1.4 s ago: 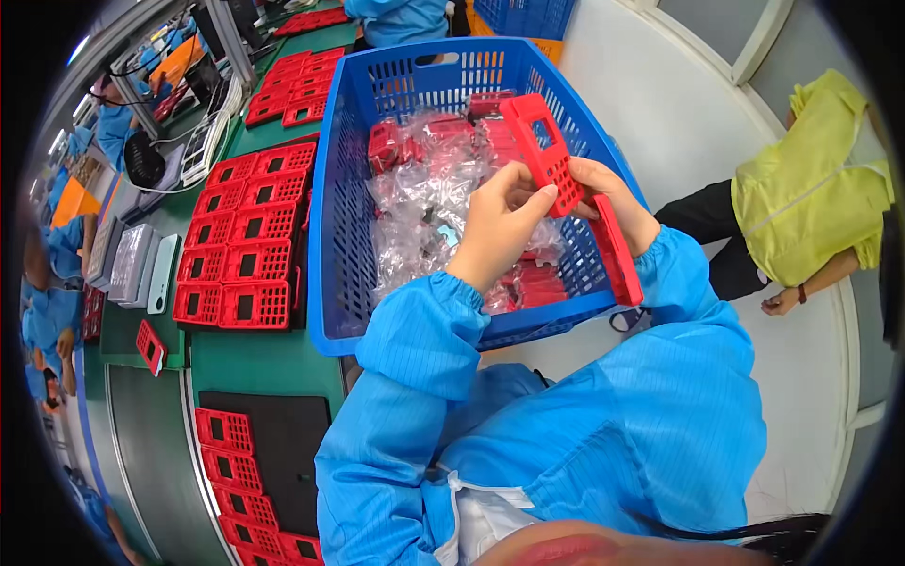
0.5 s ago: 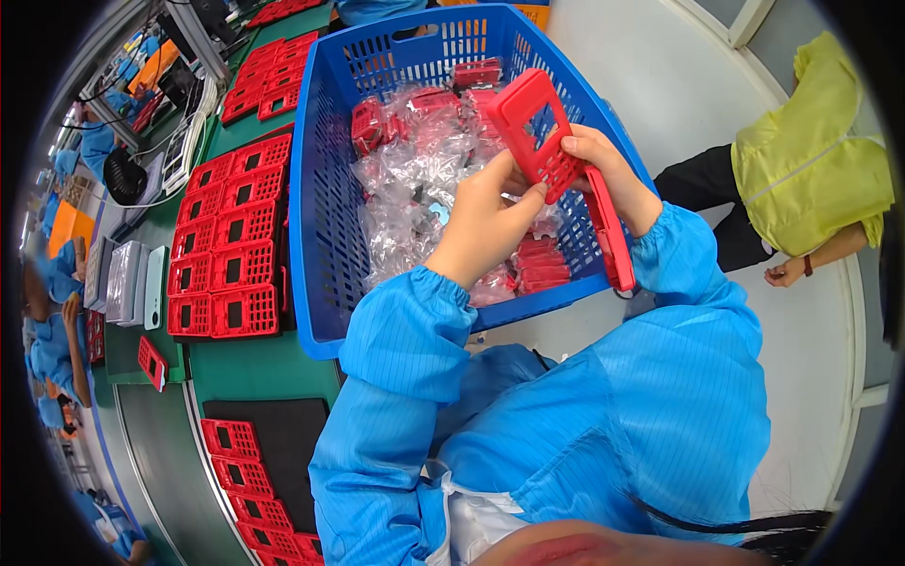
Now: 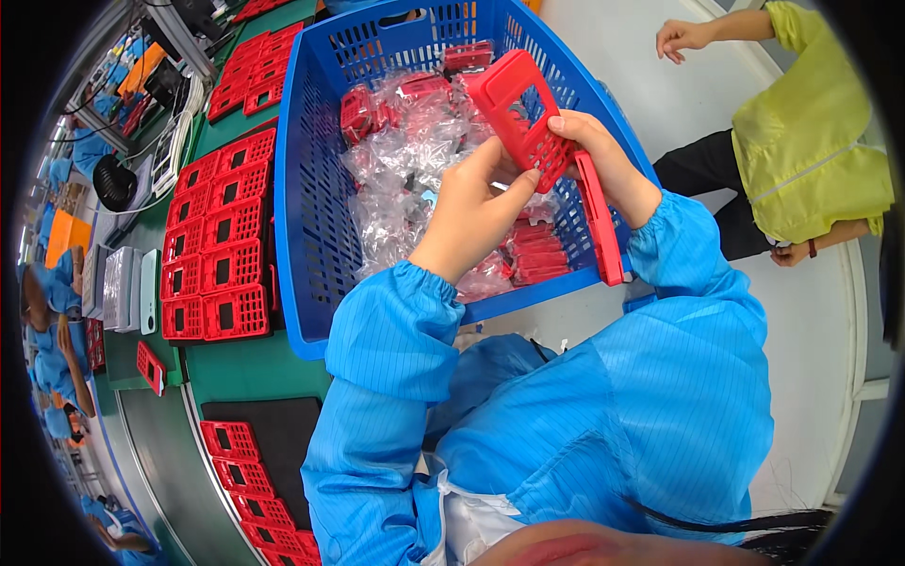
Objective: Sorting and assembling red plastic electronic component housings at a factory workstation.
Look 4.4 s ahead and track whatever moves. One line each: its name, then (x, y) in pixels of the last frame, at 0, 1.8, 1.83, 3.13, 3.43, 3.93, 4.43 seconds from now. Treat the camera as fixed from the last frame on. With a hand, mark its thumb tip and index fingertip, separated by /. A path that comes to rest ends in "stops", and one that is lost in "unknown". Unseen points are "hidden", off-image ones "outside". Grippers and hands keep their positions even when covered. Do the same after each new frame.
red phone housing: (522, 119) (333, 541) (333, 541) (333, 541) (333, 541) (333, 541) hidden
red phone housing: (598, 219) (329, 493) (329, 496) (323, 513) (323, 513) (323, 513) hidden
red phone housing: hidden hidden hidden hidden hidden (475, 232) (466, 173)
clear plastic bag: hidden hidden hidden hidden hidden (473, 238) (462, 179)
left hand: (535, 176)/(527, 157) (336, 559)/(305, 523) (335, 560)/(305, 525) outside/(375, 564) (387, 460)/(367, 432) (361, 396)/(353, 374) (459, 203)/(454, 146)
right hand: (549, 115)/(524, 127) (302, 472)/(308, 470) (305, 476)/(310, 473) (286, 232)/(282, 228) (486, 196)/(475, 180) (495, 240)/(496, 221) (458, 155)/(457, 180)

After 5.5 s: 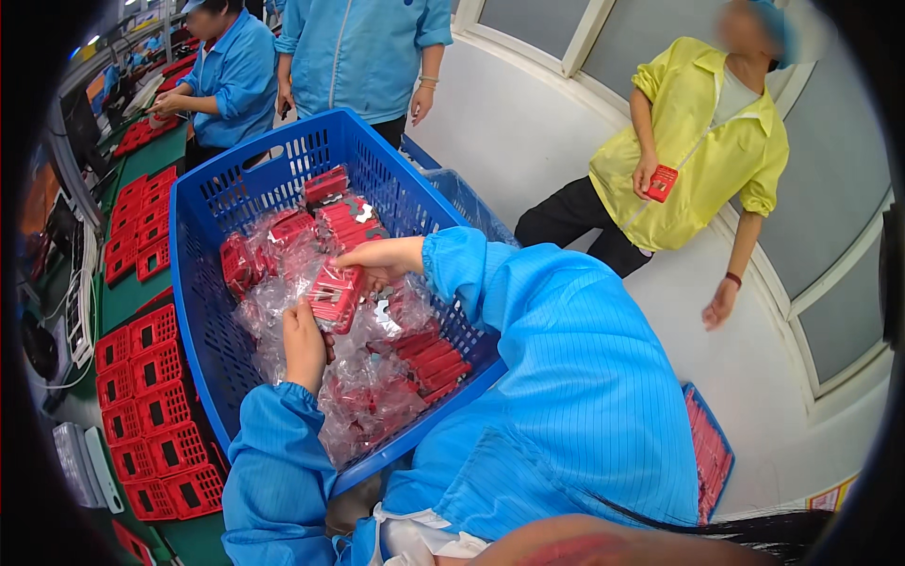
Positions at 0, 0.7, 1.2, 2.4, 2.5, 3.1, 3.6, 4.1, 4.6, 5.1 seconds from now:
red phone housing: (334, 294) (336, 271) (331, 300) (269, 293) (278, 287) (253, 288) outside outside outside outside
red phone housing: hidden hidden hidden hidden hidden (303, 248) (232, 443) outside outside outside
left hand: (298, 296)/(312, 313) (312, 301)/(307, 301) (333, 297)/(338, 298) (267, 290)/(268, 280) (272, 289)/(278, 277) (247, 289)/(250, 274) (409, 548)/(342, 512) outside outside outside
right hand: (332, 260)/(338, 288) (339, 231)/(334, 248) (320, 245)/(313, 261) (327, 307)/(341, 315) (342, 304)/(344, 306) (299, 266)/(289, 247) (209, 403)/(181, 403) outside (322, 563)/outside outside

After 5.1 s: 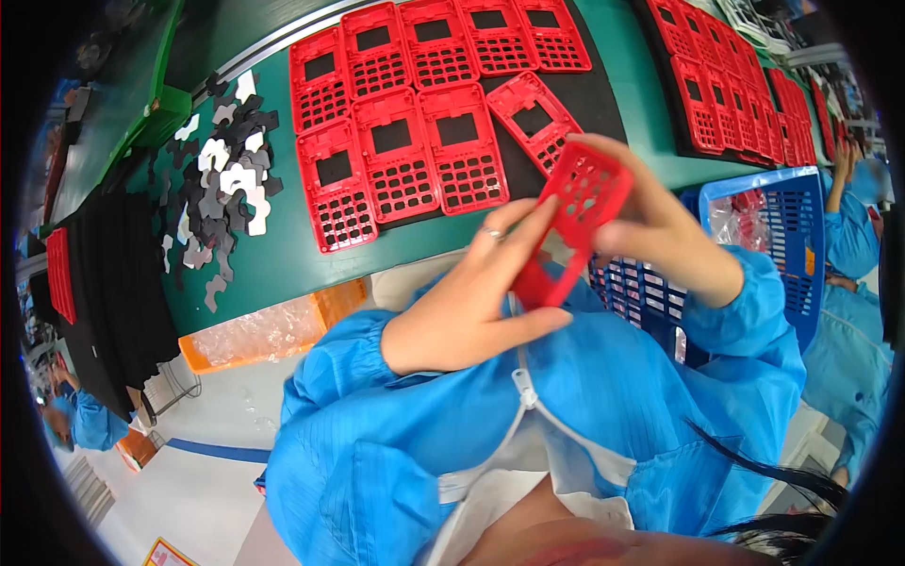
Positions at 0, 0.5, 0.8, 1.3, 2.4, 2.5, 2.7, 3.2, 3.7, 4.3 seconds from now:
red phone housing: (570, 226) (617, 133) (635, 125) (598, 125) (633, 112) stops
black foam tray with red housings: (450, 99) (450, 99) (450, 99) (450, 106) (468, 74) (466, 64) (494, 42) (545, 52) (540, 60) (154, 437)
left hand: (551, 324)/(542, 205) (365, 256)/(337, 191) (359, 248)/(321, 181) (391, 249)/(378, 189) (284, 152)/(296, 116) (283, 139)/(294, 105) (335, 109)/(345, 77) (388, 99)/(388, 70) (411, 108)/(412, 81) unknown
right hand: (597, 208)/(580, 135) (636, 112)/(618, 72) (633, 132)/(606, 128) (604, 213)/(583, 167) (626, 87)/(621, 67) (630, 78)/(627, 56) (648, 61)/(642, 42) (682, 79)/(678, 70) (680, 56)/(689, 73) unknown

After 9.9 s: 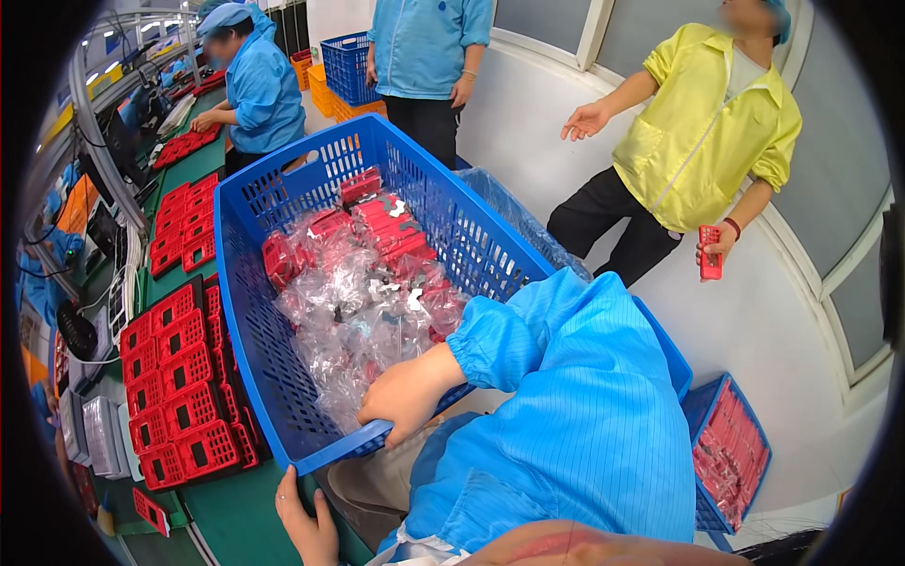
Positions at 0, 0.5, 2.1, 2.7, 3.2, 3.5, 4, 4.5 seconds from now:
left hand: (314, 498)/(285, 468) (315, 498)/(286, 468) (317, 497)/(291, 470) (320, 494)/(292, 466) (333, 490)/(288, 469) (333, 558)/outside outside outside
right hand: (394, 448)/(377, 426) (395, 448)/(378, 426) (395, 445)/(376, 425) (397, 444)/(376, 422) (301, 461)/(271, 451) (290, 527)/(282, 532) (288, 542)/(280, 534) (286, 543)/(277, 535)

